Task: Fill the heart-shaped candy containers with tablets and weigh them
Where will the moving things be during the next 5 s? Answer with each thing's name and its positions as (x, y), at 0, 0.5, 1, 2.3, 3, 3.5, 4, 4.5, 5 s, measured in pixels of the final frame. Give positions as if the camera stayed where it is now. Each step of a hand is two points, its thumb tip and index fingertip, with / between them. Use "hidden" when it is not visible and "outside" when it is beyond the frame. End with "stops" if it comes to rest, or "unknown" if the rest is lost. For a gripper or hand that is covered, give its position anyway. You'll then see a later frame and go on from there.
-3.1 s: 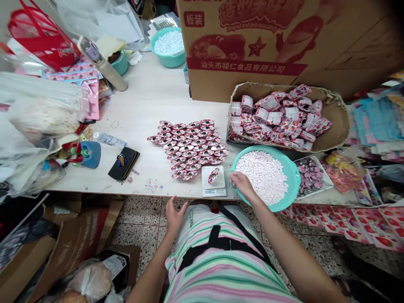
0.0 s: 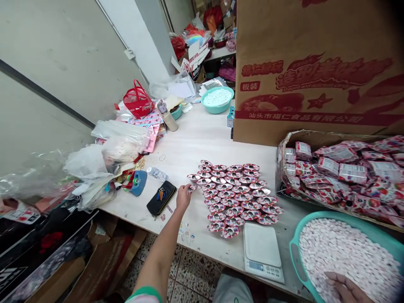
pink heart-shaped candy container: hidden hidden hidden hidden (366, 276) (399, 300) (403, 296) outside outside
left hand: (190, 193)/(192, 185) (190, 185)/(189, 177) (228, 180)/(225, 170) unknown

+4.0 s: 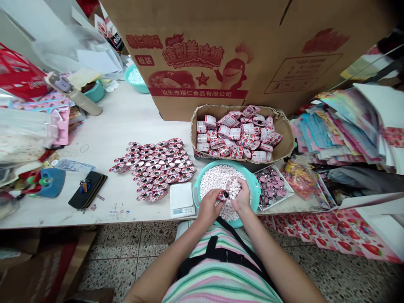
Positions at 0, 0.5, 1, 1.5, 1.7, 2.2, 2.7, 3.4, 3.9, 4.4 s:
left hand: (223, 202)/(225, 191) (225, 202)/(226, 191) (226, 203)/(225, 191) (227, 204)/(226, 192) (229, 205)/(227, 192) (228, 203)/(226, 193) (227, 202)/(224, 191) (227, 211)/(224, 199) (227, 209)/(224, 197) (225, 207)/(222, 195)
right hand: (238, 179)/(234, 181) (236, 179)/(236, 187) (238, 178)/(233, 186) (237, 180)/(231, 188) (238, 181)/(228, 190) (233, 186)/(222, 188) (247, 178)/(240, 178) (223, 205)/(223, 202) (232, 188)/(232, 195) (237, 189)/(237, 190)

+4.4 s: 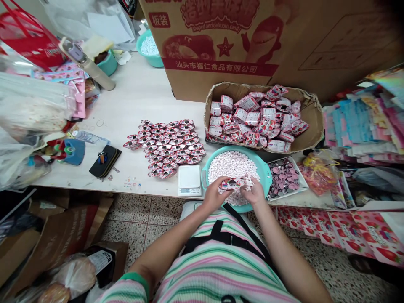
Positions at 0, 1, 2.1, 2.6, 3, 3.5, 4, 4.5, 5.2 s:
pink heart-shaped candy container: (232, 184) (235, 185) (238, 185) (231, 181) (232, 182) (229, 178) (225, 178) (231, 180) (237, 185)
handful of pale pink tablets: (247, 183) (252, 178) (255, 178) (264, 178) (267, 178) (264, 180) (263, 182) (259, 177) (252, 177)
left hand: (233, 191)/(231, 179) (235, 192)/(235, 181) (240, 191)/(240, 180) (234, 188)/(232, 178) (234, 189)/(232, 177) (232, 185)/(228, 174) (227, 184)/(224, 174) (232, 186)/(231, 176) (238, 191)/(240, 180)
right hand: (247, 176)/(247, 176) (262, 165)/(256, 174) (264, 165)/(257, 174) (274, 166)/(266, 175) (277, 167)/(269, 177) (274, 168)/(267, 177) (273, 170)/(266, 178) (265, 168)/(261, 173) (262, 165)/(254, 172)

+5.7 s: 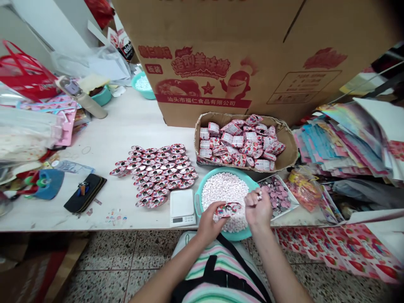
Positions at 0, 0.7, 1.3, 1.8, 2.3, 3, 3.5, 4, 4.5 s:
pink heart-shaped candy container: (227, 210) (167, 209) (179, 201) (181, 201) (182, 202) (182, 202) (182, 201) (197, 200) (209, 195)
left hand: (228, 217)/(226, 204) (167, 214)/(165, 206) (178, 205)/(177, 198) (179, 208)/(177, 197) (160, 233)/(156, 223) (161, 236)/(159, 227) (181, 207)/(180, 199) (190, 206)/(195, 196) (204, 200)/(209, 191)
right hand: (264, 185)/(259, 194) (225, 211)/(224, 217) (223, 214)/(223, 219) (224, 214)/(223, 218) (225, 214)/(224, 218) (232, 209)/(230, 212) (228, 214)/(227, 218) (238, 213)/(235, 215) (246, 206)/(242, 211)

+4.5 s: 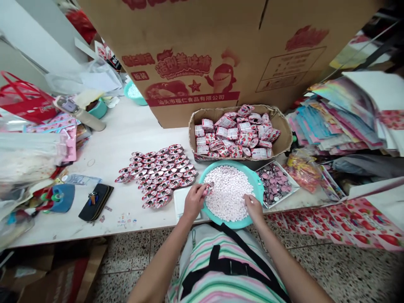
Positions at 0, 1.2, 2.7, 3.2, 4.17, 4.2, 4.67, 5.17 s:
pink heart-shaped candy container: (208, 189) (183, 199) (183, 197) (180, 197) (206, 184) (206, 184) (205, 181) hidden
left hand: (203, 194)/(207, 186) (185, 202)/(179, 197) (178, 226)/(171, 224) (182, 201)/(178, 195) (200, 189)/(206, 181) (200, 188)/(206, 181) (203, 186)/(203, 178) unknown
right hand: (245, 196)/(243, 201) (244, 195)/(243, 201) (241, 199)/(241, 205) (238, 202)/(238, 206) stops

